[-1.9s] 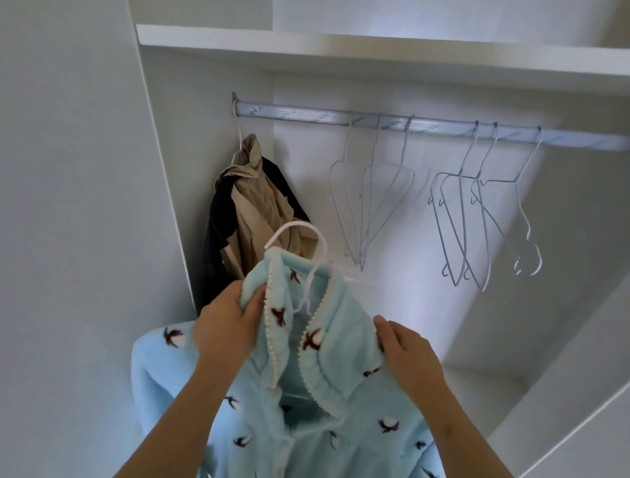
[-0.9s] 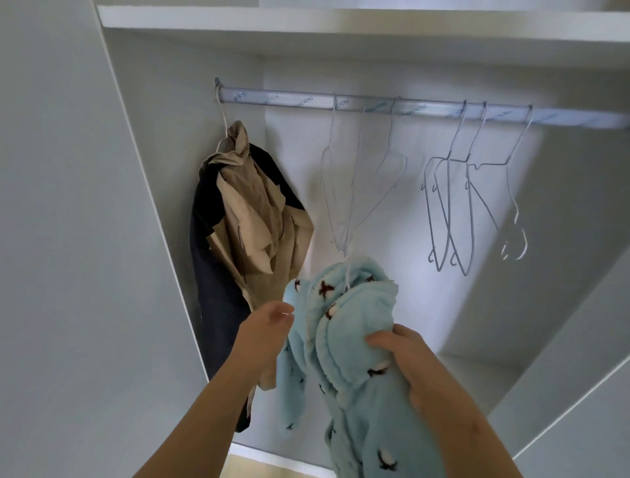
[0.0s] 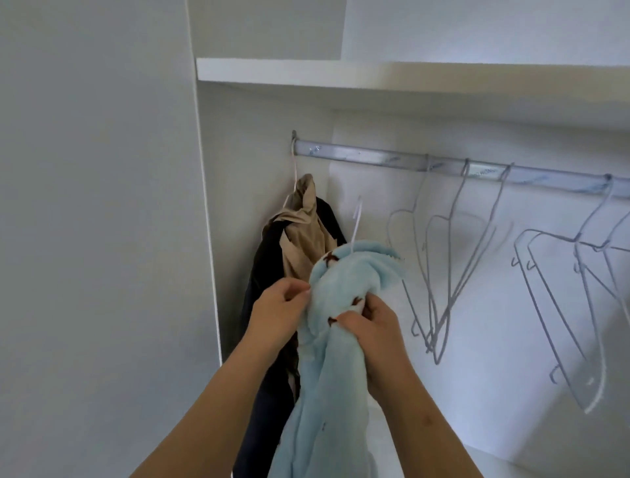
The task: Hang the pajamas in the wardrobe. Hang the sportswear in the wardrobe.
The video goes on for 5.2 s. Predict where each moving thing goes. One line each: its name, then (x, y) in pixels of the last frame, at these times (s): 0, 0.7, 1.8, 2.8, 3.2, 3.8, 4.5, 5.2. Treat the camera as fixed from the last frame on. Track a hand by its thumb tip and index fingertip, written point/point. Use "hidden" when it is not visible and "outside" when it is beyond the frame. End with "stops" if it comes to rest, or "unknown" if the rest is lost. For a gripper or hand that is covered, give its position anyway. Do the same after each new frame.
light blue fleece pajama top: (335, 360) (339, 283) (350, 324) (350, 324) hidden hidden hidden hidden
white wire hanger: (352, 246) (346, 183) (369, 203) hidden hidden hidden hidden hidden
left hand: (305, 288)/(314, 287) (303, 246)/(307, 241) (324, 465)/(334, 466) unknown
right hand: (337, 315)/(335, 296) (339, 245)/(343, 241) outside unknown

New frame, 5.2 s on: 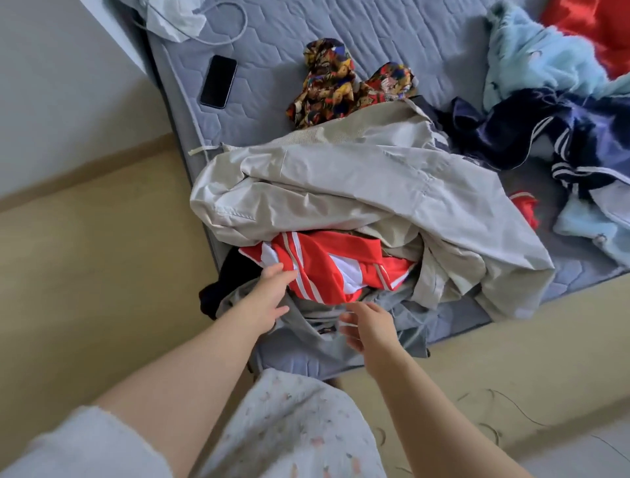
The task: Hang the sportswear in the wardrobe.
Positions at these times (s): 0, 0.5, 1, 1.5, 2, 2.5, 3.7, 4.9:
red and white sports jacket: (330, 264) (339, 263) (323, 235) hidden (215, 303) (185, 351) (123, 346) hidden
left hand: (298, 271)/(288, 264) (300, 284)/(311, 273) (243, 288)/(241, 271) unknown
right hand: (347, 311)/(344, 310) (362, 314)/(357, 316) (337, 253)/(344, 240) unknown

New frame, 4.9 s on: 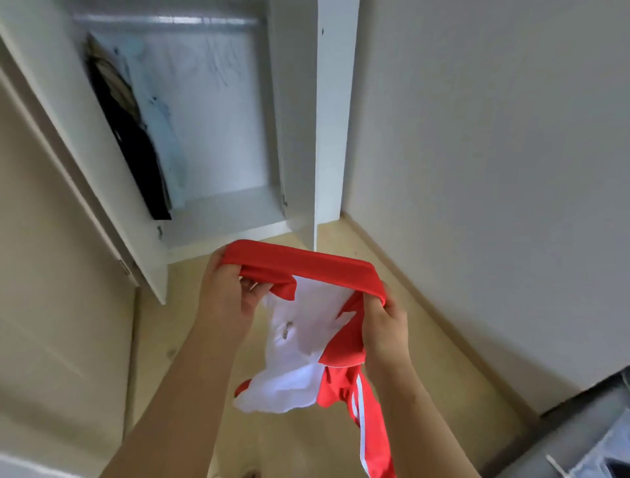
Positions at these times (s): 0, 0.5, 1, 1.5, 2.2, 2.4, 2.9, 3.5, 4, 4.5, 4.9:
red and white sports jacket: (310, 335) (204, 235) (188, 212) (200, 148) (164, 102) (161, 100) (154, 92) (157, 95) (155, 98) (158, 112) (154, 119)
white wire hanger: hidden hidden hidden hidden (157, 66) (157, 66) (157, 66) (159, 67) (150, 53) (150, 68) (160, 80)
left hand: (249, 252)/(252, 245) (160, 176)/(150, 168) (139, 179)/(140, 176) (149, 123)/(153, 116) (130, 73)/(132, 66) (126, 71)/(129, 67) (119, 67)/(122, 64) (120, 64)/(117, 64) (118, 66)/(114, 67) (119, 79)/(117, 82) (122, 93)/(124, 90)
right hand: (365, 290)/(347, 288) (264, 176)/(244, 176) (228, 166)/(216, 149) (219, 124)/(212, 113) (183, 98)/(176, 89) (178, 96)/(172, 88) (155, 72)/(151, 66) (162, 70)/(160, 69) (155, 59)/(157, 59) (154, 77)/(154, 79) (162, 92)/(168, 97)

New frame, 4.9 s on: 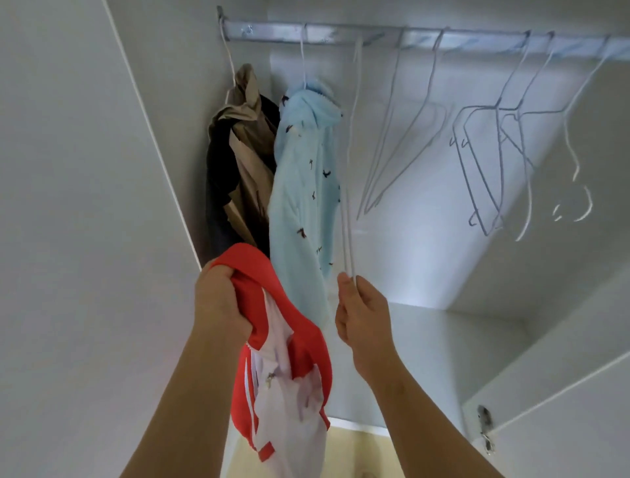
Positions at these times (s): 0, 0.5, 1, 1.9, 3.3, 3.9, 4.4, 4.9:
red and white sports jacket: (281, 360) (273, 394) (322, 398) (288, 389) (320, 382) (274, 378) (282, 404) (301, 412)
white wire hanger: (348, 202) (372, 275) (441, 292) (374, 344) (379, 271) (347, 246) (265, 298) (261, 323)
left hand: (233, 256)/(240, 252) (233, 286)/(243, 277) (274, 296)/(280, 289) (265, 273)/(272, 275) (344, 252)/(316, 248) (303, 222)/(271, 229) (186, 301)/(213, 297) (234, 283)/(257, 315)
right hand: (339, 274)/(347, 304) (358, 346)/(384, 372) (413, 319)/(425, 310) (430, 335)/(474, 393) (459, 298)/(459, 289) (357, 366)/(353, 362) (413, 322)/(391, 305) (408, 293)/(402, 325)

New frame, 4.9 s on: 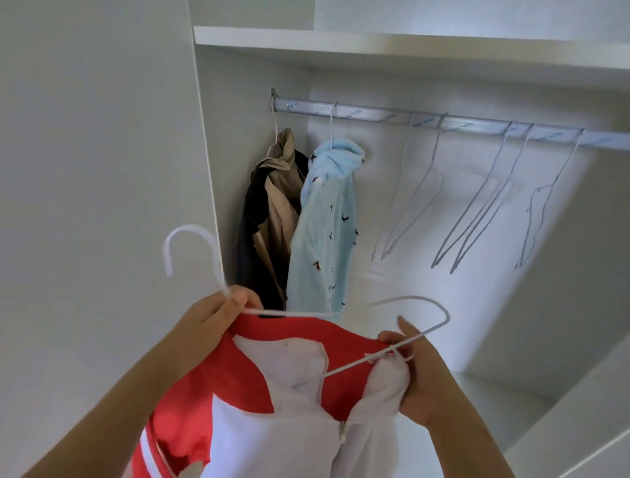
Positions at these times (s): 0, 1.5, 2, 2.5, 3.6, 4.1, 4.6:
red and white sports jacket: (285, 399) (317, 399) (313, 410) (341, 414) (355, 415) (359, 409) (358, 407)
white wire hanger: (266, 330) (296, 333) (310, 345) (333, 358) (378, 362) (371, 356) (370, 353)
left hand: (249, 284)/(263, 312) (311, 311)/(310, 327) (332, 313)/(326, 324) (287, 323)/(282, 330) (330, 328)/(328, 320) (334, 317)/(346, 308) (341, 318)/(343, 314)
right hand: (392, 319)/(381, 343) (413, 324)/(410, 318) (364, 325)/(362, 350) (398, 328)/(401, 369) (417, 318)/(405, 356) (426, 323)/(423, 364) (418, 320)/(413, 344)

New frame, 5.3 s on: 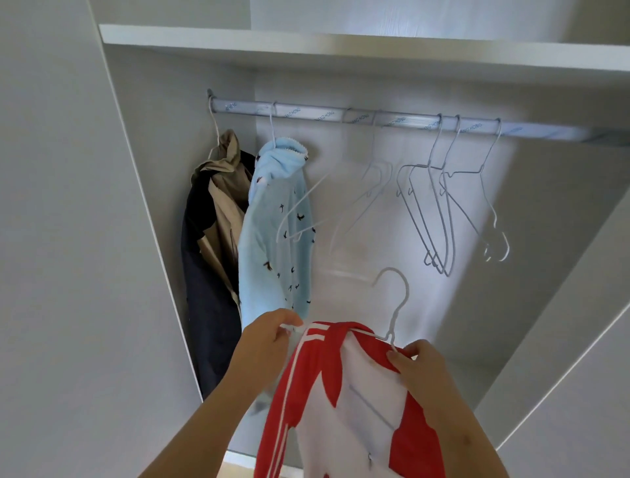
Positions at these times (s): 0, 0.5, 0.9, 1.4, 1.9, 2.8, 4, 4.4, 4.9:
light blue fleece pajama top: (276, 246) (276, 246) (276, 246) (276, 246) (256, 205) (256, 210) (263, 234) (255, 245) (255, 245)
red and white sports jacket: (349, 409) (373, 381) (354, 385) (311, 360) (320, 276) (313, 256) (298, 263) (296, 268) (296, 268)
white wire hanger: (379, 370) (380, 339) (373, 341) (319, 289) (319, 186) (312, 157) (302, 155) stops
gray wire hanger: (320, 197) (332, 188) (348, 193) (356, 196) stops
left hand: (276, 324)/(300, 323) (279, 238)/(278, 213) (298, 245)/(305, 241) (270, 232)/(284, 228) (268, 178)/(278, 174) (260, 198)/(274, 176) (256, 228)/(257, 208) (258, 308)/(263, 298) outside
right hand: (387, 347)/(396, 356) (385, 338)/(385, 339) (374, 335)/(373, 337) (318, 296)/(320, 286) (314, 198)/(312, 189) (298, 197)/(312, 167) (284, 232)/(291, 213) (294, 313)/(295, 301) outside

